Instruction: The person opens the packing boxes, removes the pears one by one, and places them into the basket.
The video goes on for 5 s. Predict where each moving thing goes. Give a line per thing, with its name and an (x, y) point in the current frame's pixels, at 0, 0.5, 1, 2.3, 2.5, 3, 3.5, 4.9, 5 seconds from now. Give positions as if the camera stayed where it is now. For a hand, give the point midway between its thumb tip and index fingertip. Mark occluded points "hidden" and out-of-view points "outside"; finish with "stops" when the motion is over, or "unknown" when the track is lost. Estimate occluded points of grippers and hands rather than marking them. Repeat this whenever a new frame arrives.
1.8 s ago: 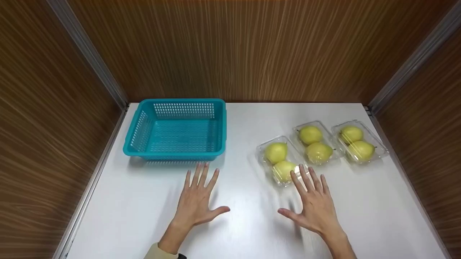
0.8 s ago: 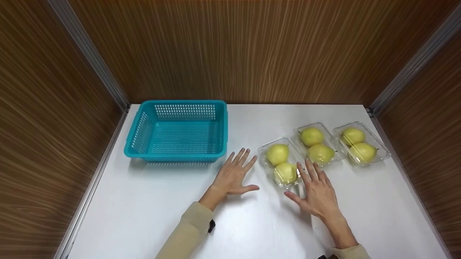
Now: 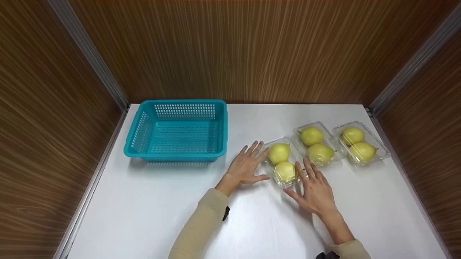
clear plastic clamshell box: (282, 163) (281, 162) (278, 163) (266, 166) (263, 167) (256, 170) stops
yellow pear: (279, 153) (277, 153) (271, 154) (256, 160) (253, 161) (247, 164) (243, 167) stops
yellow pear: (285, 172) (284, 172) (282, 172) (273, 174) (271, 175) (265, 178) stops
right hand: (295, 174) (294, 173) (291, 173) (282, 174) (280, 175) (275, 177) (271, 179) (283, 181) (283, 182)

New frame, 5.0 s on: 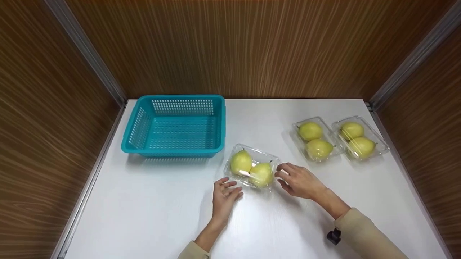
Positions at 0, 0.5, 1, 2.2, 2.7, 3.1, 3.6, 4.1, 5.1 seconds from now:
left hand: (238, 181) (241, 179) (243, 178) (245, 176) (245, 176) (245, 176) (245, 177) (247, 181) (228, 158)
right hand: (281, 177) (281, 177) (279, 179) (273, 184) (272, 183) (271, 183) (272, 180) (282, 163) (288, 156)

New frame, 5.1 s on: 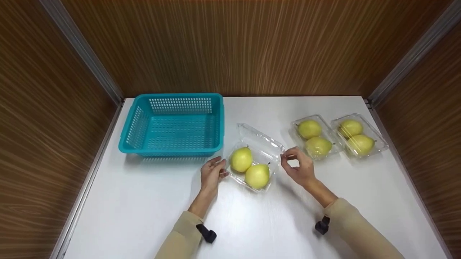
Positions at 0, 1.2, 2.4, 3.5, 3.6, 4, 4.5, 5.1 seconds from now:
yellow pear: (241, 159) (243, 165) stops
yellow pear: (257, 176) (264, 175) stops
left hand: (228, 157) (235, 168) (238, 174) stops
right hand: (288, 154) (292, 133) (282, 126) (282, 143) (283, 145) (285, 155) (283, 165) (283, 165)

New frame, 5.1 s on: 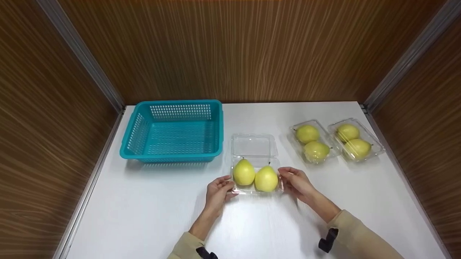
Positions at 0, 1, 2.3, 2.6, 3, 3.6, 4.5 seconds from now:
yellow pear: (244, 173) (244, 172) (245, 174) (246, 175) (246, 175) (246, 170) (224, 148)
left hand: (237, 178) (248, 168) (253, 175) (254, 176) (254, 176) (253, 171) (232, 148)

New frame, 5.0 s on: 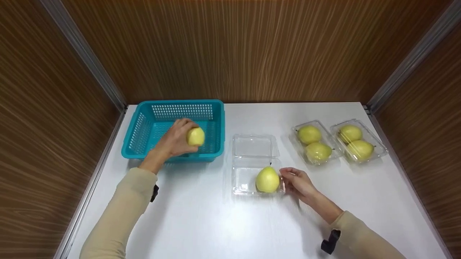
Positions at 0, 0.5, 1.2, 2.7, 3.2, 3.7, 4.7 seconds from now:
yellow pear: (195, 137) (171, 137) (162, 142) (160, 147) stops
left hand: (203, 136) (178, 135) (169, 137) (218, 138) (251, 155) (270, 174) (276, 181)

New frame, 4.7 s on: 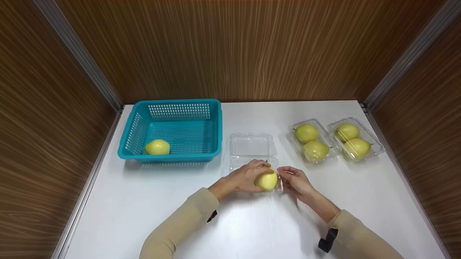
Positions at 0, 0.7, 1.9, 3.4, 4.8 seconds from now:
yellow pear: (266, 179) (266, 179) (253, 172) (173, 128) (164, 131)
left hand: (274, 180) (274, 180) (260, 172) (180, 127) (169, 126)

